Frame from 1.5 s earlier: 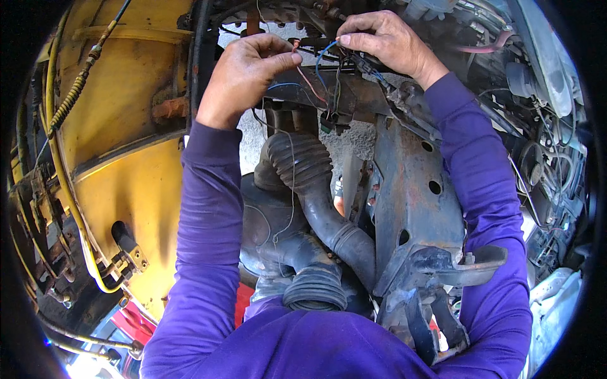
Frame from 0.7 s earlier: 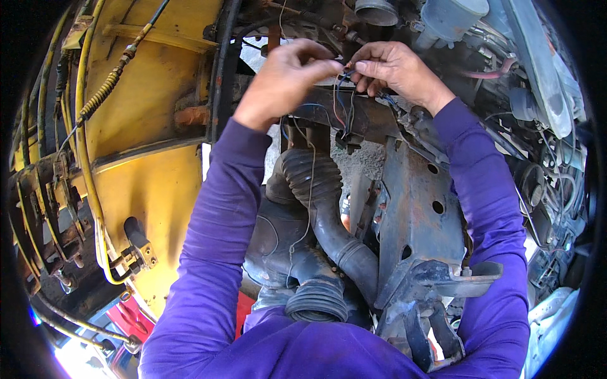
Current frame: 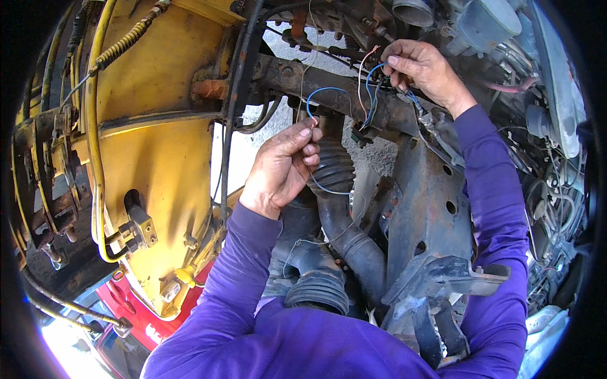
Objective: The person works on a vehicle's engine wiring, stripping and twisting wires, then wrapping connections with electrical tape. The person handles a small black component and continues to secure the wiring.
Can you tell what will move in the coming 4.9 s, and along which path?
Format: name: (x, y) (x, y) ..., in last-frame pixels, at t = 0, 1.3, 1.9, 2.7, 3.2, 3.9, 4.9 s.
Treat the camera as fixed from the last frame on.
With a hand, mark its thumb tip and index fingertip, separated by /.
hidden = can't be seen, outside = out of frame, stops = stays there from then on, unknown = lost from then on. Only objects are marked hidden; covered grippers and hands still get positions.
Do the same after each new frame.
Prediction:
bunch of pink and blue wires with black connector: (363, 112) (366, 103) (370, 102) (365, 103) (365, 102) (353, 102) (360, 103)
long thin grey wire: (349, 194) (354, 187) (343, 159) (363, 168) (360, 162) (355, 161) (356, 155)
left hand: (305, 131)/(315, 122) (308, 118)/(315, 115) (331, 79)/(331, 77) (336, 72)/(346, 76) (342, 73)/(351, 77) (327, 69)/(339, 70) (348, 72)/(360, 71)
right hand: (389, 59)/(383, 61) (390, 62)/(382, 57) (399, 75)/(392, 61) (389, 75)/(383, 61) (390, 76)/(387, 66) (398, 52)/(390, 47) (373, 64)/(375, 57)

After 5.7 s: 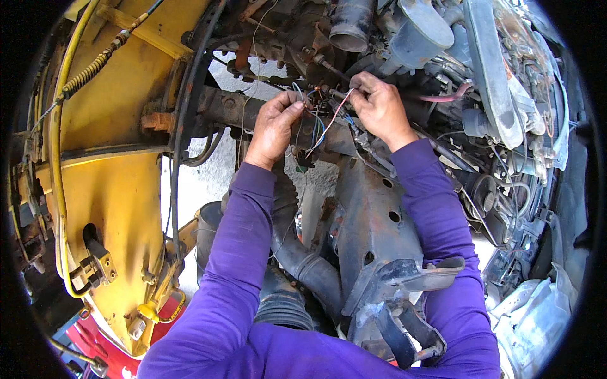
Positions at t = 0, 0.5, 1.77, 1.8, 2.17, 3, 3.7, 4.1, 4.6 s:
long thin grey wire: (303, 194) (310, 203) hidden hidden (301, 207) (308, 201) stops
left hand: (302, 101)/(307, 104) (294, 115)/(301, 113) (286, 115)/(295, 111) (284, 115)/(293, 111) (280, 108)/(286, 108) (290, 109)/(297, 107) (290, 108)/(298, 107) (289, 108)/(297, 107) (290, 107)/(296, 111)
right hand: (353, 91)/(352, 84) (352, 90)/(350, 88) (333, 91)/(337, 98) (329, 90)/(335, 98) (330, 89)/(329, 94) (339, 89)/(337, 92) stops

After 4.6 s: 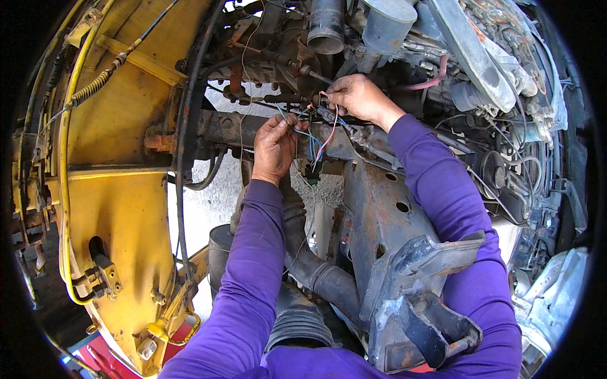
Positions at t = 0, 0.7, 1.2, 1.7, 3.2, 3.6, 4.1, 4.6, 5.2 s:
long thin grey wire: (314, 208) (314, 209) (305, 209) (290, 201) (289, 202) (302, 204) (309, 207) stops
left hand: (283, 120)/(289, 123) (284, 120)/(291, 122) (273, 116)/(280, 112) (289, 97)/(297, 97) (294, 97)/(302, 98) (279, 108)/(288, 107) (283, 115)/(292, 111) (281, 118)/(290, 118) (285, 122)/(293, 120)
right hand: (331, 98)/(328, 101) (331, 98)/(328, 101) (332, 98)/(332, 101) (330, 116)/(330, 115) (329, 105)/(327, 102) (333, 99)/(337, 104) (329, 97)/(333, 101) stops

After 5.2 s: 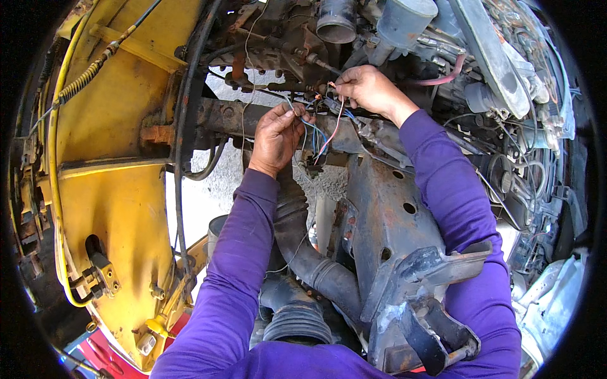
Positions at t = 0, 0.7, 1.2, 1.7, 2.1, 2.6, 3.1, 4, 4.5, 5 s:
long thin grey wire: (315, 204) (316, 203) (313, 194) (313, 194) (314, 191) (315, 192) (315, 192) (323, 193) stops
left hand: (290, 112)/(299, 111) (289, 110)/(301, 107) (285, 106)/(294, 101) (284, 107)/(293, 102) (285, 106)/(294, 102) (284, 106)/(294, 102) (283, 107)/(293, 102) (316, 117)/(316, 121) (318, 111)/(319, 115) (323, 120)/(324, 121)
right hand: (335, 90)/(336, 90) (338, 90)/(338, 92) (342, 87)/(333, 78) (336, 81)/(335, 76) (333, 85)/(332, 81) (334, 85)/(332, 79) (333, 86)/(329, 81) (337, 91)/(331, 88) (339, 95)/(335, 90) (336, 91)/(336, 97)

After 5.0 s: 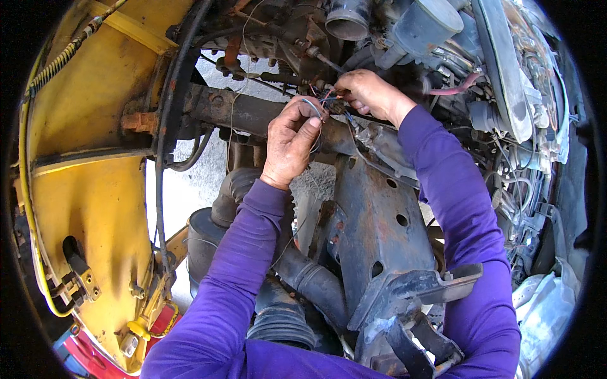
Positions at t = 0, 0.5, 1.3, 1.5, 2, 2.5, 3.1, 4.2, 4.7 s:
left hand: (321, 120)/(321, 120) (312, 115)/(314, 112) (316, 118)/(318, 120) (310, 117)/(314, 121) (311, 117)/(314, 121) (283, 109)/(291, 104) (296, 110)/(303, 107) (310, 114)/(319, 111) (308, 113)/(314, 114)
right hand: (335, 88)/(335, 94) (345, 95)/(333, 77) (335, 91)/(335, 95) (340, 85)/(339, 87) (340, 95)/(333, 84) (338, 75)/(336, 68) (334, 99)/(327, 86) (332, 90)/(340, 90) (332, 93)/(331, 90)

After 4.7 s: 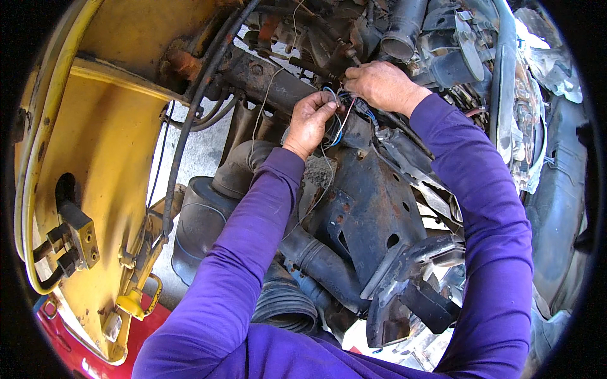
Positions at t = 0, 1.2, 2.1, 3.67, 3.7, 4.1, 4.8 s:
bunch of pink and blue wires with black connector: (339, 126) (330, 111) (307, 98) (319, 103) (320, 102) (321, 99) (302, 100)
long thin grey wire: (331, 176) (311, 205) (307, 196) (327, 187) (327, 186) (326, 185) (308, 178)
left hand: (334, 104)/(339, 106) (312, 109)/(313, 105) (284, 92)/(302, 99) (297, 91)/(303, 93) (296, 91)/(303, 93) (293, 91)/(300, 94) (286, 90)/(296, 94)
right hand: (357, 92)/(355, 90) (323, 141)/(325, 138) (294, 114)/(293, 131) (307, 136)/(311, 140) (306, 135)/(311, 138) (307, 124)/(314, 136) (290, 115)/(292, 127)

